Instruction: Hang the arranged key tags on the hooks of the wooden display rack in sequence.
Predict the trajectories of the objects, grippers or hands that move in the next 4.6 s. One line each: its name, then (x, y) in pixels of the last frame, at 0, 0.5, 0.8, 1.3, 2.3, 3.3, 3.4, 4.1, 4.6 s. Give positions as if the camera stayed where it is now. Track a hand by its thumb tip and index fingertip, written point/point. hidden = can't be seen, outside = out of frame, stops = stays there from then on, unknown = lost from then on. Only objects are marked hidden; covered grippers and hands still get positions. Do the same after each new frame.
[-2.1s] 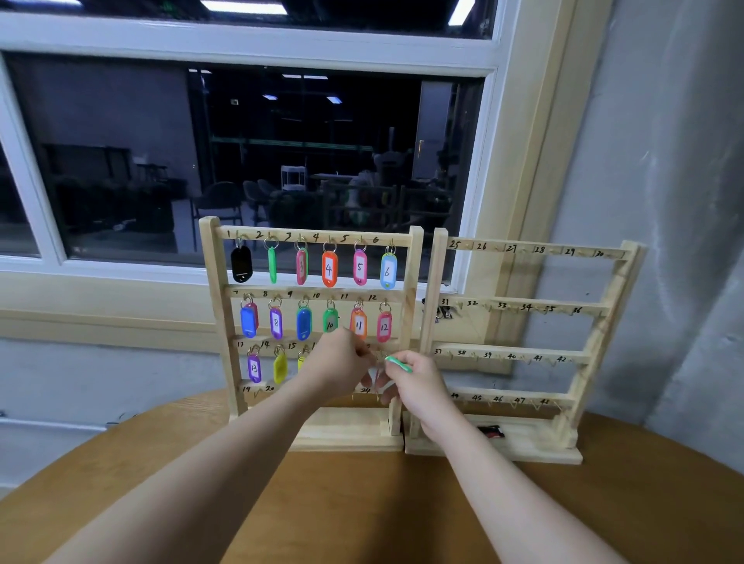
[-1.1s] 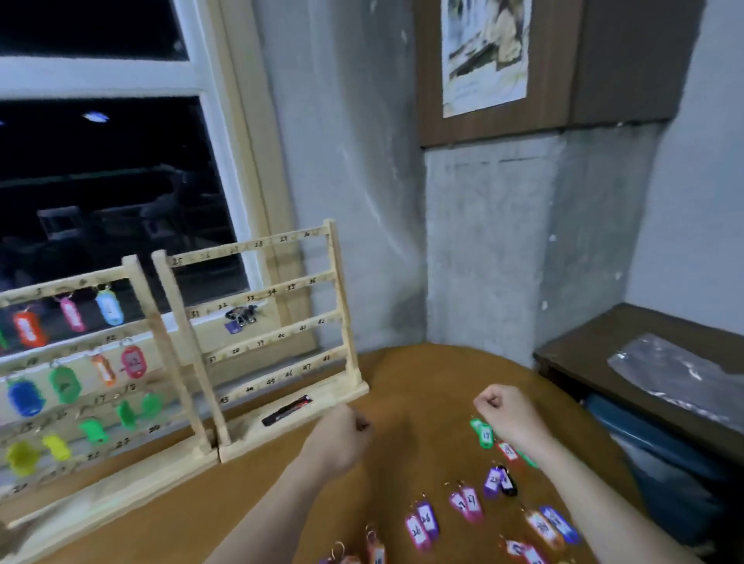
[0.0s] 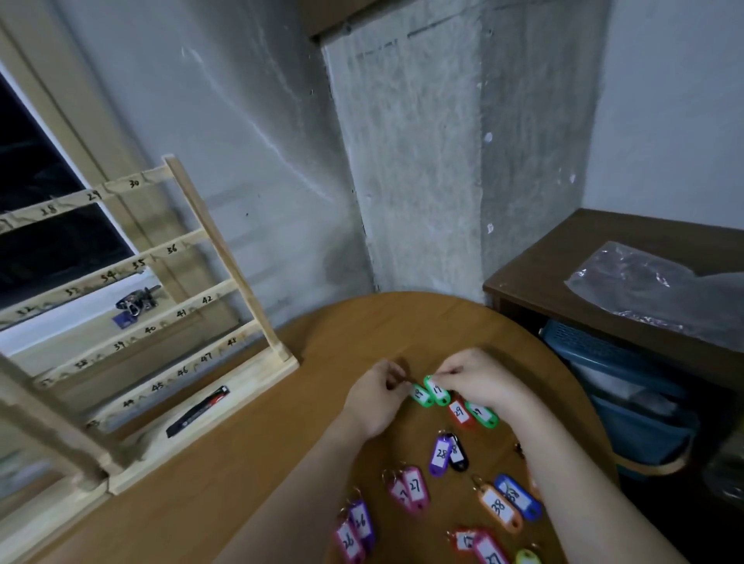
green key tag 19: (421, 395) (421, 395) (421, 395) (422, 394) (425, 402) outside outside outside outside
green key tag 19: (437, 390) (433, 380) (435, 377) (438, 380) (432, 368) (43, 503) outside outside outside
left hand: (410, 382)/(404, 378) (406, 384)/(400, 384) (407, 387)/(402, 386) (411, 377)/(406, 386) (406, 387)/(410, 393) outside outside outside outside
right hand: (431, 378)/(430, 378) (440, 363)/(431, 369) (439, 362)/(432, 369) (442, 360)/(444, 375) (437, 349)/(435, 351) (16, 483)/(4, 500) outside outside outside

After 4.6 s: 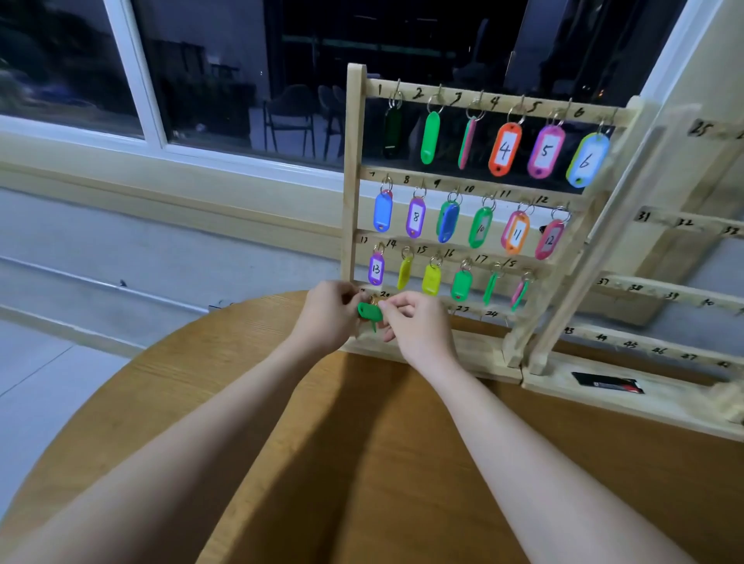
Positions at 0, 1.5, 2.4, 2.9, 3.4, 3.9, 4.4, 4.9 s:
green key tag 20: outside outside outside outside (447, 450) (401, 331) (370, 327) (370, 326)
black key tag 20: outside outside outside outside (516, 535) (438, 375) (406, 321) (397, 328)
left hand: (362, 294)/(362, 309) (351, 353)/(355, 370) outside outside (453, 458)/(452, 476) (397, 311)/(403, 321) (386, 306)/(390, 320) (385, 307)/(388, 319)
right hand: (385, 302)/(382, 314) (411, 340)/(406, 356) outside outside (545, 528)/(542, 549) (452, 357)/(447, 364) (416, 302)/(414, 311) (408, 307)/(405, 319)

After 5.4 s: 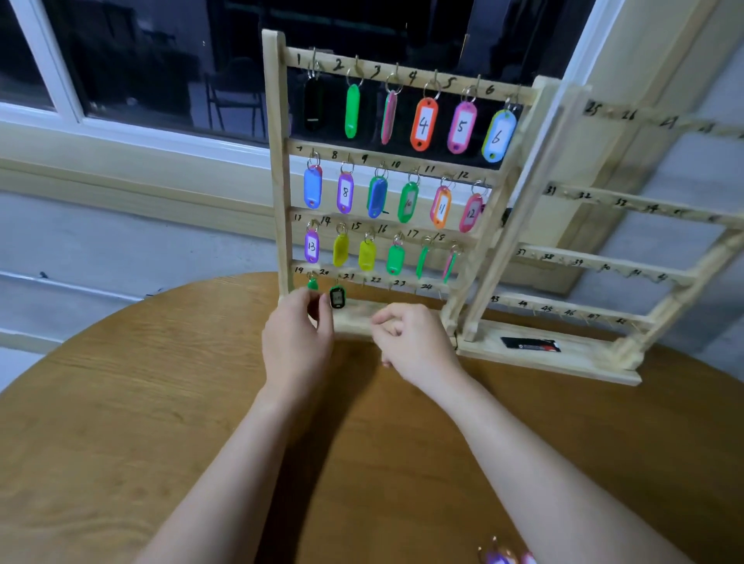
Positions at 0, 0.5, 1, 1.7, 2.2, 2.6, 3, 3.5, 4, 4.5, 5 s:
purple key tag 21: (496, 559) (496, 559) outside (465, 493) (392, 374) (365, 310) (368, 304) (359, 307) (361, 294) stops
orange key tag 21: hidden outside outside outside (455, 438) (395, 337) (367, 298) (365, 295) (363, 306) stops
left hand: (322, 298)/(323, 309) (483, 483)/(481, 499) outside/(488, 555) (461, 475)/(457, 486) (391, 357)/(393, 370) (356, 288)/(364, 301) (355, 281)/(357, 296) (354, 285)/(355, 297) (351, 288)/(354, 298) (432, 315)/(433, 323) (543, 517)/(554, 521)
right hand: (379, 326)/(370, 328) (523, 493)/(514, 496) (515, 549)/(513, 538) (502, 512)/(502, 522) (447, 411)/(442, 417) (398, 322)/(392, 327) (382, 292)/(376, 304) (377, 289)/(366, 304) (374, 301)/(371, 313) (458, 330)/(456, 345) (592, 519)/(610, 546)

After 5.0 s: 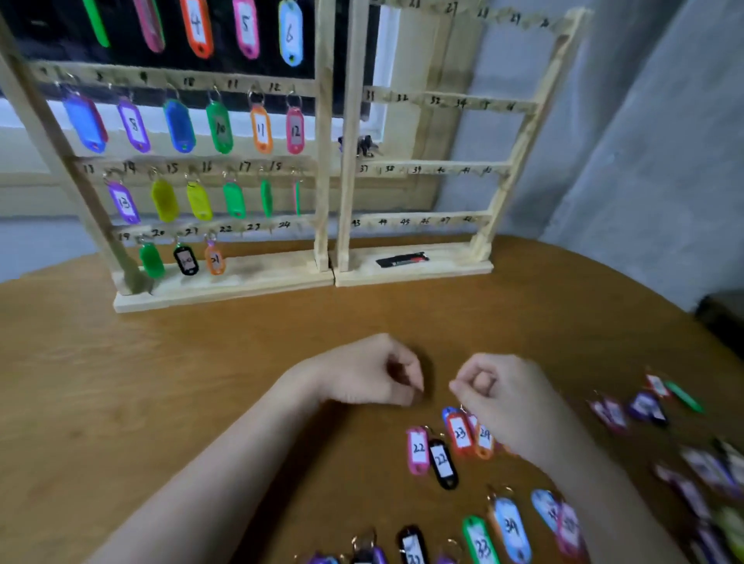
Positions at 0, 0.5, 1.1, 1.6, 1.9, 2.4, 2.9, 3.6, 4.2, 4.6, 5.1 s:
pink key tag 22: (418, 450) (418, 454) (405, 400) (291, 267) (259, 242) (259, 245) (250, 240) (249, 241) (248, 252) (248, 252) hidden
black key tag 22: (443, 463) (443, 458) (434, 425) (350, 319) (294, 274) (271, 236) (258, 235) (262, 249) (250, 260) stops
left hand: (414, 396)/(423, 396) (433, 437)/(431, 420) (413, 368)/(410, 380) (264, 248)/(268, 269) (228, 231)/(237, 252) (231, 224)/(236, 244) (231, 238)/(234, 253) (227, 250)/(237, 266) (333, 294)/(327, 306) (446, 396)/(441, 388) (460, 428)/(463, 409)
right hand: (450, 382)/(463, 397) (417, 467)/(449, 451) (427, 423)/(434, 445) (353, 317)/(343, 333) (293, 270)/(286, 293) (271, 231)/(267, 253) (255, 229)/(245, 251) (257, 242)/(257, 268) (371, 306)/(380, 330) (469, 395)/(485, 415) (456, 431)/(470, 430)

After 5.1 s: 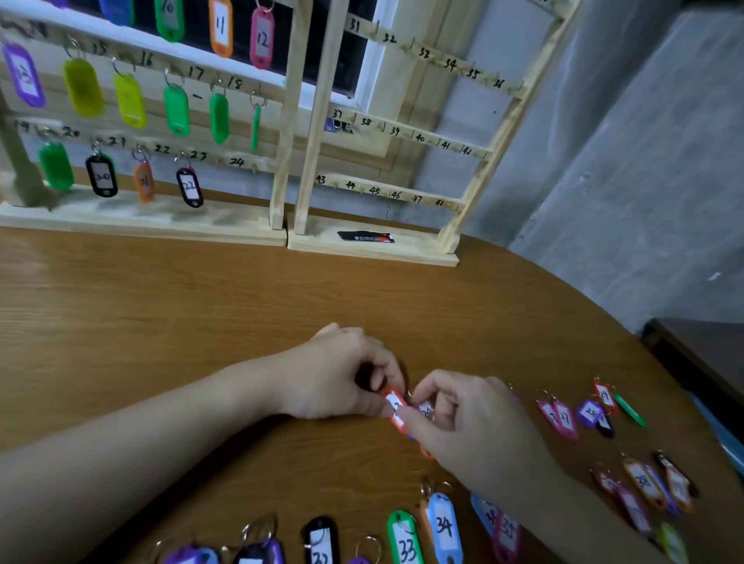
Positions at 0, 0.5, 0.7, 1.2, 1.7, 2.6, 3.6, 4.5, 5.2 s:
blue key tag 23: (400, 404) (408, 416) (410, 412) (398, 402) (379, 391) (227, 194) (212, 170) (218, 183) (212, 184)
red key tag 23: (399, 410) (435, 371) (448, 372) (461, 353) (436, 325) (255, 204) (213, 173) (214, 171) (203, 183)
left hand: (399, 408)/(406, 388) (401, 402)/(399, 385) (408, 401)/(413, 376) (407, 383)/(404, 374) (386, 370)/(395, 360) (209, 171)/(224, 187) (198, 151)/(212, 181) (201, 155)/(210, 181) (332, 277)/(329, 287)
right hand: (395, 407)/(411, 409) (434, 375)/(428, 384) (446, 375)/(429, 372) (438, 346)/(428, 366) (433, 324)/(420, 346) (266, 205)/(251, 222) (230, 181)/(212, 192) (233, 187)/(225, 211) (387, 288)/(386, 314)

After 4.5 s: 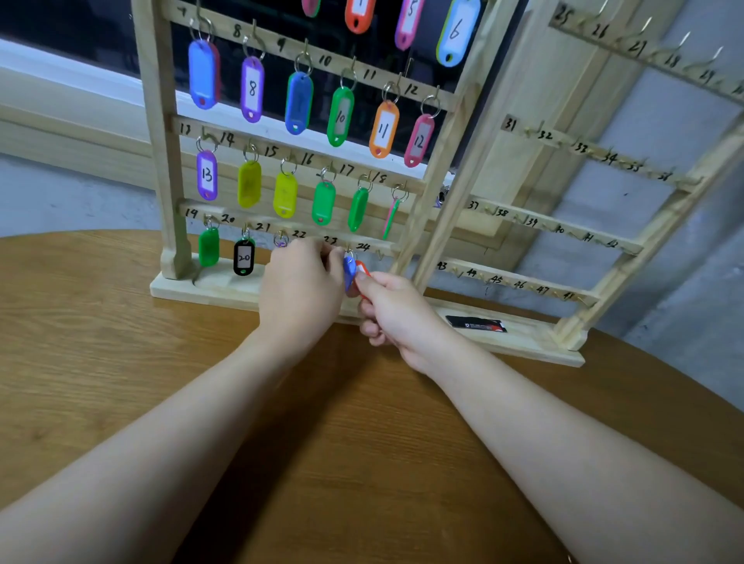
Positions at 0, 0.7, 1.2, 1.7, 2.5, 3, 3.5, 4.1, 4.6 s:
pink key tag 24: outside outside outside outside (441, 386) (359, 305) (363, 292) (385, 273) (372, 291)
orange key tag 24: outside outside outside outside (510, 442) (394, 299) (383, 278) (397, 286) (397, 286)
left hand: (336, 242)/(337, 265) (459, 384)/(454, 396) outside/(614, 545) outside (445, 355)/(445, 371) (359, 281)/(362, 300) (358, 264)/(366, 277) (380, 241)/(378, 266) (362, 264)/(365, 297)
right hand: (358, 272)/(349, 296) (535, 414)/(532, 447) outside outside (504, 402)/(492, 403) (399, 277)/(391, 278) (391, 261)/(382, 265) (420, 289)/(414, 294) (516, 358)/(509, 367)

